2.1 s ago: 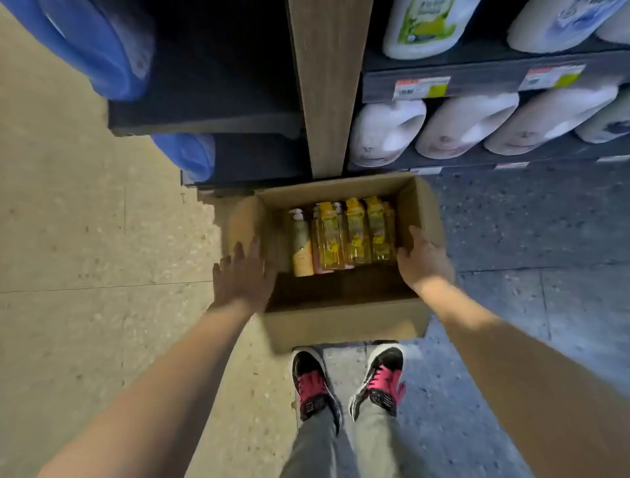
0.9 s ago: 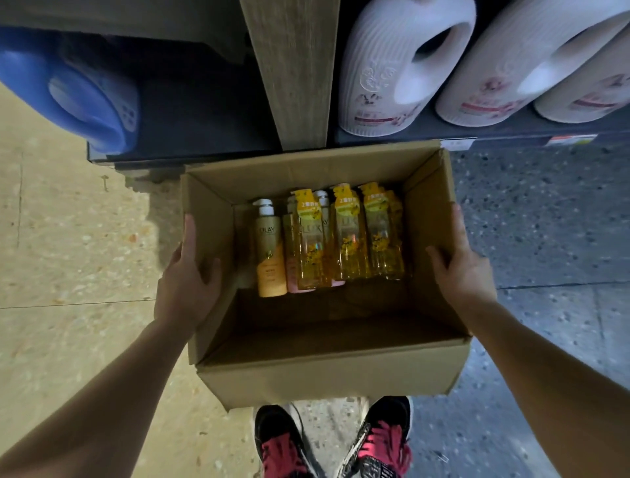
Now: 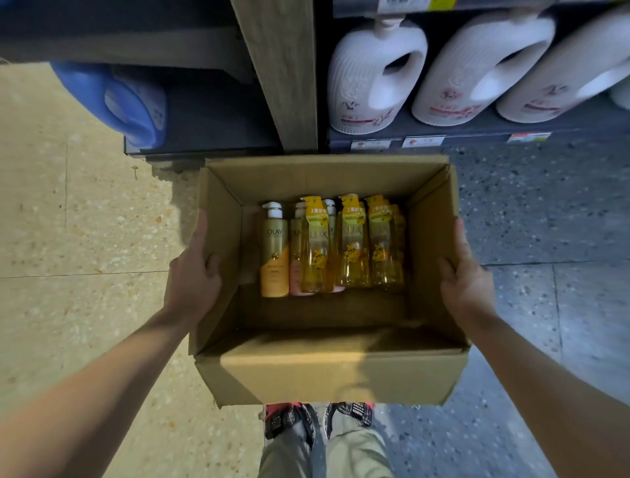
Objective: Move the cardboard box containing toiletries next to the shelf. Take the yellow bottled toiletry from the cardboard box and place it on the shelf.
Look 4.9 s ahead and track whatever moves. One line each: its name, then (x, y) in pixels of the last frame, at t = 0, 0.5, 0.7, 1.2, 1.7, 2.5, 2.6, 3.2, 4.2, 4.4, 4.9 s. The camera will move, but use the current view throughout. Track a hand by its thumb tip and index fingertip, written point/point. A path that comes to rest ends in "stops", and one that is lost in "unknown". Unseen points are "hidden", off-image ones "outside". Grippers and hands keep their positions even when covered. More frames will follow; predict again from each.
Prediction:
open cardboard box: (330, 276) (427, 349) outside hidden hidden outside outside outside outside outside outside
yellow LUX pump bottle: (316, 245) (384, 272) (604, 370) hidden hidden outside outside outside outside stops
yellow LUX pump bottle: (353, 241) (455, 260) outside hidden hidden outside outside outside outside stops
yellow LUX pump bottle: (381, 241) (495, 256) outside hidden hidden outside outside outside outside stops
yellow LUX pump bottle: (397, 244) (518, 263) outside hidden hidden outside outside outside outside stops
gold and pink Olay pump bottle: (334, 245) (405, 268) (575, 323) hidden hidden outside outside outside outside stops
left hand: (216, 260)/(199, 208) (151, 295)/(98, 172) unknown
right hand: (443, 258)/(463, 217) outside unknown

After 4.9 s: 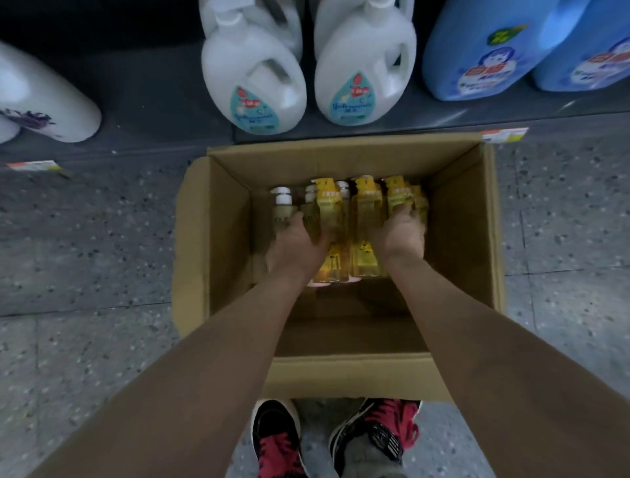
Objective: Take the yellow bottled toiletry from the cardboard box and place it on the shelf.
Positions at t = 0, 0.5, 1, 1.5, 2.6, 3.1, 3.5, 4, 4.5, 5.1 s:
yellow LUX pump bottle: (368, 227) (366, 227) (360, 227) (389, 215) hidden hidden hidden hidden hidden hidden
left hand: (332, 225)/(304, 214) (347, 242)/(315, 231) (343, 244)/(313, 227) (344, 254)/(308, 223) unknown
right hand: (365, 222)/(398, 211) (350, 230)/(392, 219) (340, 233)/(377, 220) (359, 224)/(390, 201) unknown

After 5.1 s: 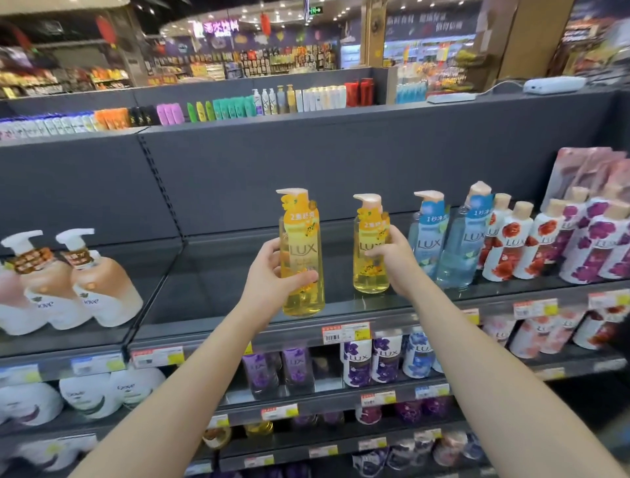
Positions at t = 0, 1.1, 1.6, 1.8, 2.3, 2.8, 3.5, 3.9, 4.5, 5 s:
yellow LUX pump bottle: (300, 253) (322, 247) (323, 248) (323, 248) (323, 248) (323, 248) hidden hidden hidden hidden
left hand: (316, 277)/(295, 244) (335, 266)/(316, 241) (319, 262)/(290, 228) (303, 262)/(285, 234) (200, 329)/(186, 296) outside unknown
right hand: (368, 257)/(367, 236) (377, 266)/(370, 235) (387, 286)/(395, 265) (367, 282)/(379, 267) (238, 331)/(245, 297) outside outside outside outside outside

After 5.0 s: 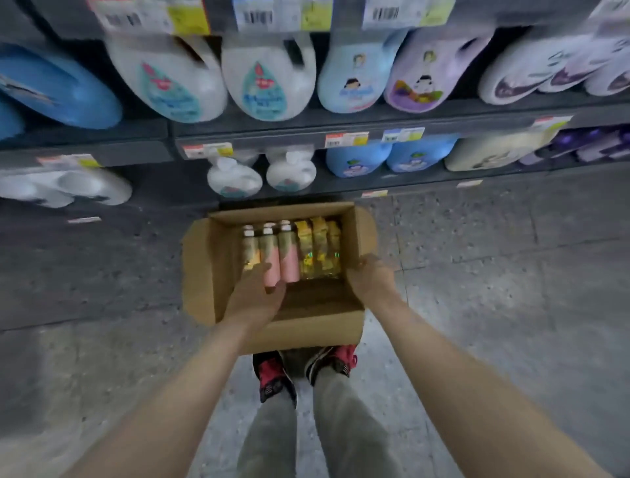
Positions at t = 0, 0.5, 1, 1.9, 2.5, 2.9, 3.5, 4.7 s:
yellow LUX pump bottle: (306, 249) (306, 249) (306, 249) (308, 256) (310, 273) (312, 270) (305, 249) hidden
yellow LUX pump bottle: (322, 246) (322, 246) (322, 245) (323, 246) (326, 252) (326, 252) (357, 242) hidden
left hand: (282, 279)/(268, 261) (300, 258)/(293, 246) (311, 249)/(304, 238) (309, 250)/(298, 220) (312, 260)/(306, 253) (317, 271)/(308, 256) (316, 263)/(305, 226) unknown
right hand: (352, 268)/(360, 261) (321, 251)/(329, 245) (312, 240)/(332, 233) (314, 241)/(333, 232) (317, 249)/(329, 239) (318, 253)/(332, 238) (340, 252)/(352, 230) unknown

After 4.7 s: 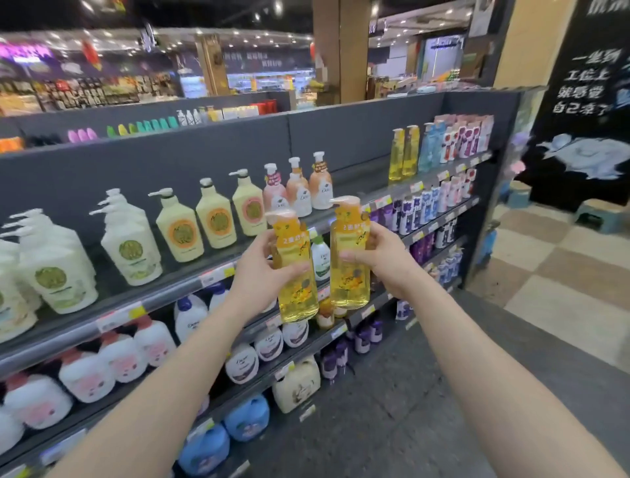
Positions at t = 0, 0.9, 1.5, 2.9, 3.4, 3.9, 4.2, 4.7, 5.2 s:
yellow LUX pump bottle: (292, 266) (379, 161) (395, 151) (419, 153) (422, 154) (422, 152) (420, 152) (409, 155) (404, 156)
yellow LUX pump bottle: (349, 253) (407, 162) (411, 151) (423, 150) (419, 153) (413, 153) stops
left hand: (312, 262)/(283, 227) (390, 159)/(376, 145) (402, 150)/(390, 141) (425, 152)/(414, 143) (428, 153)/(418, 145) (428, 152)/(419, 144) (426, 151)/(416, 143) (419, 151)/(408, 143) (412, 156)/(399, 146)
right hand: (340, 258)/(343, 236) (404, 163)/(404, 153) (411, 151)/(408, 143) (425, 148)/(420, 141) (427, 161)/(422, 148) (421, 162)/(418, 151) (420, 163)/(417, 152) (415, 163)/(409, 156) (409, 159)/(404, 154)

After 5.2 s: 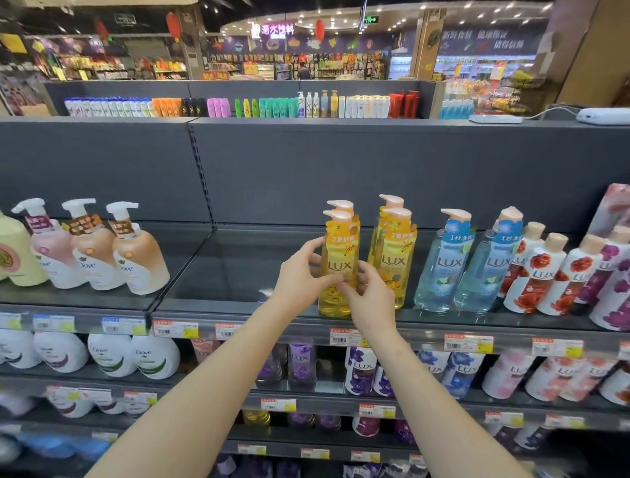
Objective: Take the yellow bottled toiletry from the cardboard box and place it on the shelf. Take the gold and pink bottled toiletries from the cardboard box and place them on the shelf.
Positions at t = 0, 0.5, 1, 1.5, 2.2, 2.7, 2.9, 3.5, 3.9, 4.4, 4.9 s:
left hand: (344, 276)/(331, 239) (337, 272)/(329, 237) (340, 280)/(317, 238) (135, 369)/(134, 324) outside outside outside outside outside outside outside
right hand: (337, 278)/(352, 260) (340, 275)/(354, 255) (340, 285)/(361, 266) (193, 348)/(196, 316) outside outside outside outside outside outside outside

